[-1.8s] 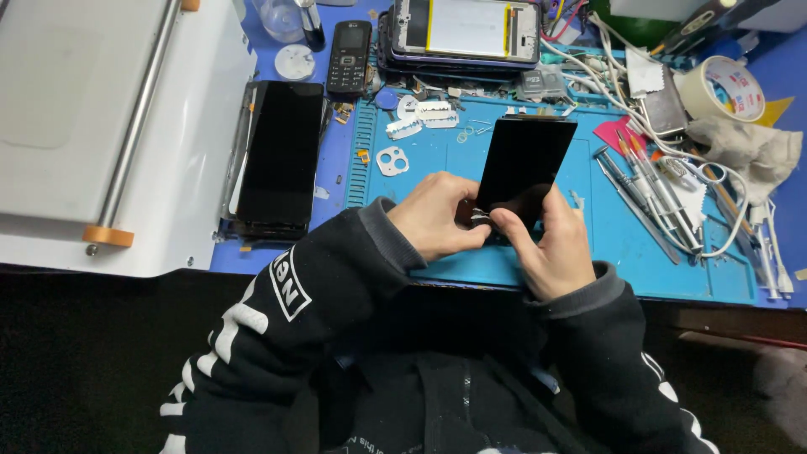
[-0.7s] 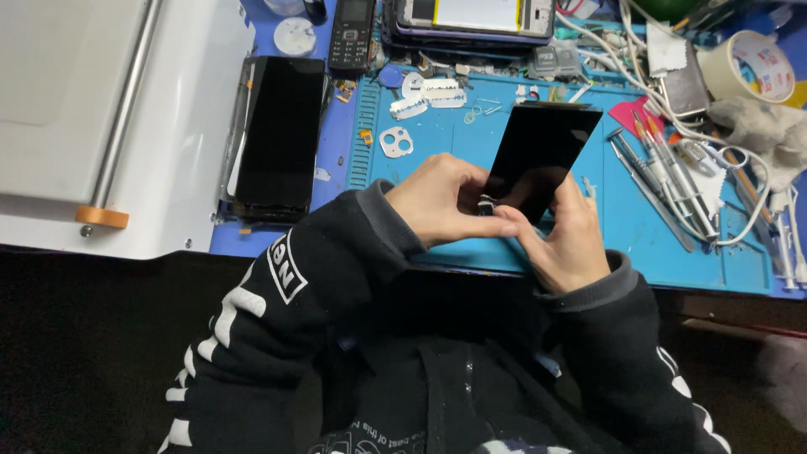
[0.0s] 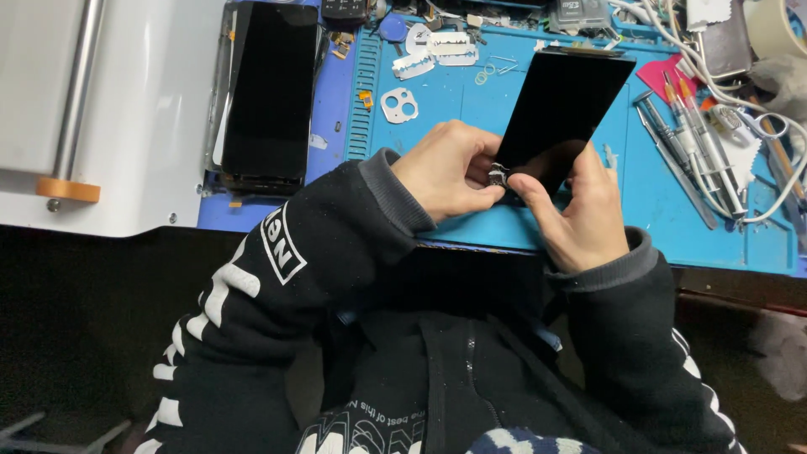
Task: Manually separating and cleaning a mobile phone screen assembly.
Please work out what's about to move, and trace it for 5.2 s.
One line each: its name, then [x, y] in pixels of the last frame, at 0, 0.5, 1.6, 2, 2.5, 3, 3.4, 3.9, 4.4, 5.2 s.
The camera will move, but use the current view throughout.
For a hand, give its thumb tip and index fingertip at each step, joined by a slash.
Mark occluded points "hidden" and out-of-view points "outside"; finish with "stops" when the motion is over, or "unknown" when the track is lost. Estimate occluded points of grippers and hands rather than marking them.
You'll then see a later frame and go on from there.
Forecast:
black phone display panel: [562, 120] [554, 127] [545, 132] [554, 125] stops
left hand: [501, 193]/[518, 171] [511, 183]/[518, 169] [499, 196]/[510, 177] [501, 210]/[522, 173] [503, 186]/[515, 168] [509, 209]/[526, 168] [515, 161]/[491, 164] [488, 190]/[499, 174] [494, 203]/[496, 186] [492, 198]/[500, 184]
right hand: [515, 180]/[541, 153] [507, 203]/[529, 153] [503, 210]/[521, 167] [507, 191]/[536, 153] [502, 215]/[528, 165] [505, 192]/[535, 154] [501, 203]/[535, 151] [506, 201]/[537, 157] [501, 172]/[550, 140] [496, 167]/[545, 132]

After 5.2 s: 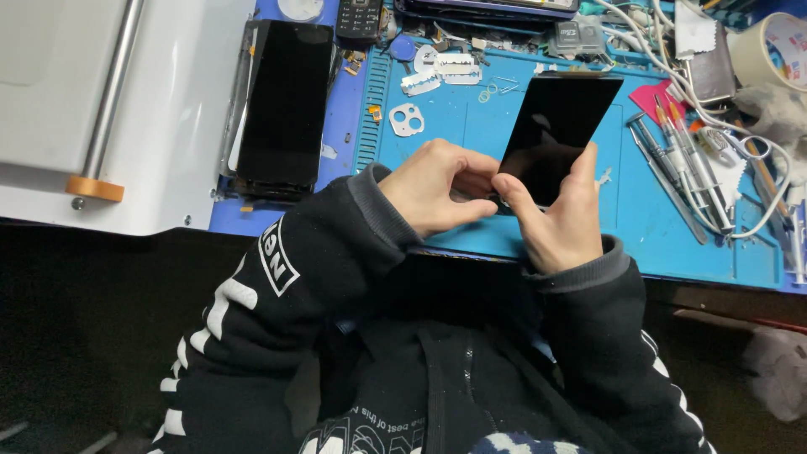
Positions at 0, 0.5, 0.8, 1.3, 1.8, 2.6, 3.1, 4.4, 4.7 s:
left hand: [493, 208]/[501, 195] [498, 189]/[481, 198] [494, 200]/[489, 195] [496, 191]/[479, 193] [504, 187]/[500, 192] [500, 194]/[496, 199] [493, 203]/[499, 195] [499, 183]/[489, 191] [487, 200]/[501, 179]
right hand: [497, 178]/[545, 146] [490, 215]/[537, 156] [497, 183]/[542, 151] [491, 210]/[531, 150] [494, 197]/[539, 153] [494, 201]/[540, 153] [494, 182]/[542, 154] [498, 204]/[537, 154] [492, 209]/[528, 155]

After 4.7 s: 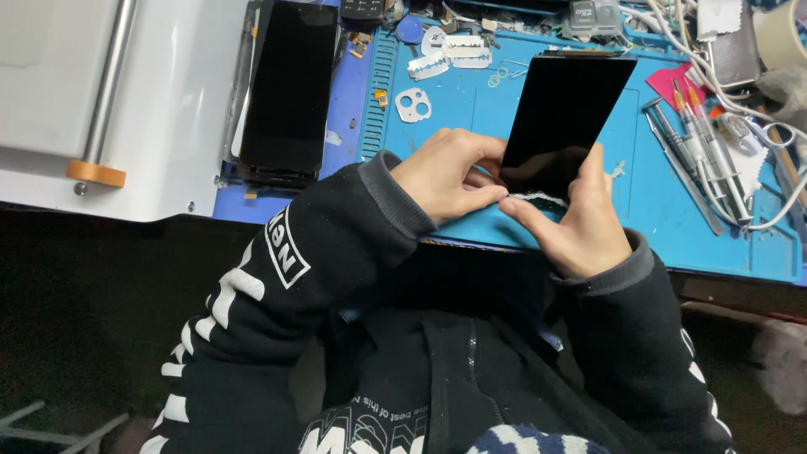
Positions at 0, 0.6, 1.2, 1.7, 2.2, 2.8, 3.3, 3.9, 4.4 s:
black phone display panel: [565, 125] [567, 127] [551, 128] [555, 132] [549, 129] [535, 102] [502, 80] [490, 97] [484, 104]
left hand: [502, 192]/[517, 170] [518, 207]/[523, 179] [502, 199]/[509, 180] [509, 191]/[518, 173] [496, 204]/[511, 179] [507, 152]/[503, 162] [516, 145]/[511, 130] [519, 156]/[523, 145] [525, 157]/[526, 143]
right hand: [507, 202]/[547, 145] [511, 195]/[555, 144] [505, 191]/[555, 152] [513, 202]/[556, 154] [503, 193]/[546, 151] [534, 183]/[571, 124] [525, 175]/[523, 194] [529, 192]/[514, 199] [526, 179]/[519, 194]

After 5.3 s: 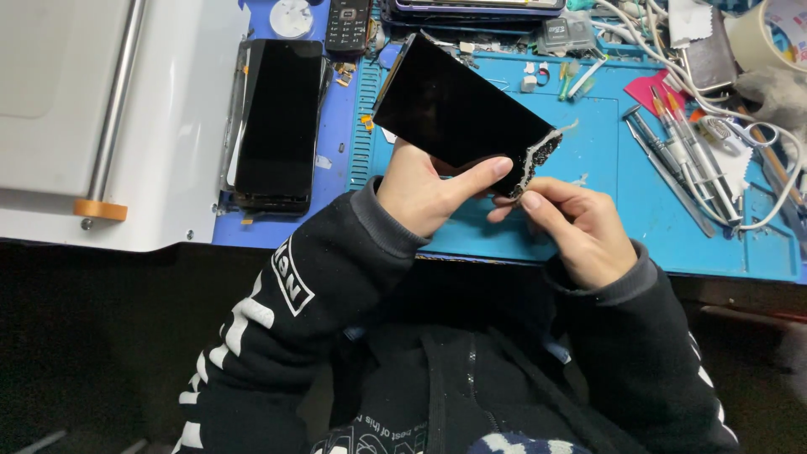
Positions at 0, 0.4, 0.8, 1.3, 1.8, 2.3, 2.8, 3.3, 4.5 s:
right hand: [527, 199]/[504, 196] [518, 193]/[509, 205] [534, 190]/[522, 216] [523, 205]/[511, 218] [517, 203]/[505, 212] [515, 198]/[527, 202] [555, 182]/[526, 183] [525, 194]/[520, 199] [542, 183]/[546, 151]

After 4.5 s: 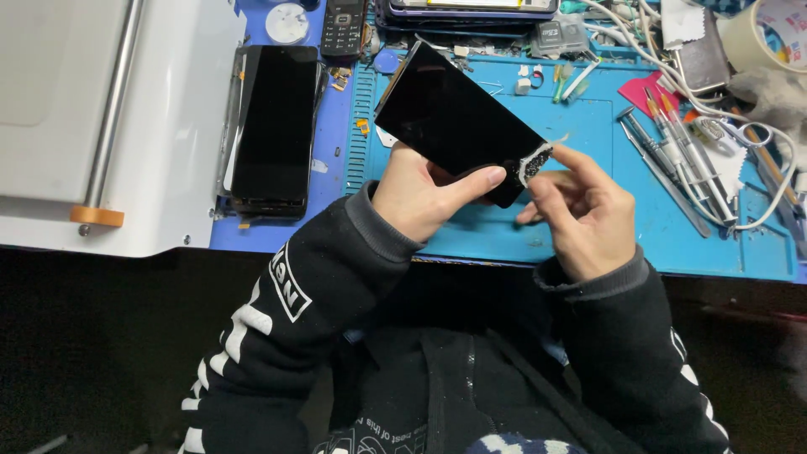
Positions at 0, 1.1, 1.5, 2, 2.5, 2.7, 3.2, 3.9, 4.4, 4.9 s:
black phone display panel: [460, 125] [471, 128] [471, 126] [482, 132] [480, 125] [480, 125] [485, 133] [483, 127] [487, 125] [490, 127]
left hand: [497, 176]/[495, 156] [501, 183]/[501, 163] [503, 182]/[503, 169] [502, 190]/[501, 175] [497, 181]/[499, 170] [500, 180]/[500, 172] [503, 188]/[505, 177] [496, 181]/[498, 177] stops
right hand: [537, 185]/[541, 153] [529, 190]/[531, 201] [527, 192]/[536, 176] [536, 203]/[524, 187] [531, 203]/[524, 197] [547, 197]/[529, 192] [533, 203]/[527, 200] [541, 197]/[531, 190] [534, 208]/[522, 188] [530, 209]/[522, 182]

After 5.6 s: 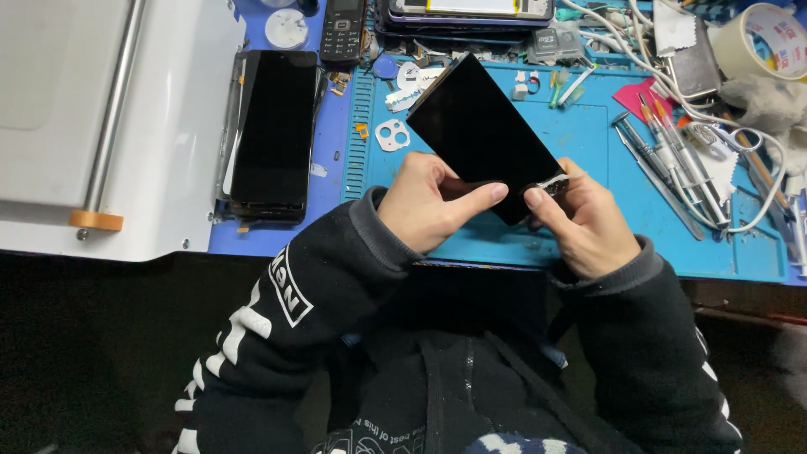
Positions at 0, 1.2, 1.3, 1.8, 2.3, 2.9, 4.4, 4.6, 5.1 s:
black phone display panel: [485, 137] [485, 135] [488, 131] [473, 147] [467, 159] [467, 156] [462, 158] [452, 150] [458, 153]
left hand: [500, 194]/[499, 197] [496, 189]/[496, 190] [496, 187]/[499, 185] [505, 197]/[510, 176] [502, 191]/[506, 184] [503, 188]/[508, 178] [500, 187]/[502, 174] [490, 172]/[494, 162] [495, 179]/[497, 166]
right hand: [531, 197]/[531, 189] [525, 206]/[526, 181] [528, 202]/[524, 173] [548, 199]/[529, 185] [526, 201]/[524, 192] [527, 192]/[531, 190] [540, 179]/[530, 193] [564, 172]/[529, 175] [532, 187]/[525, 197]

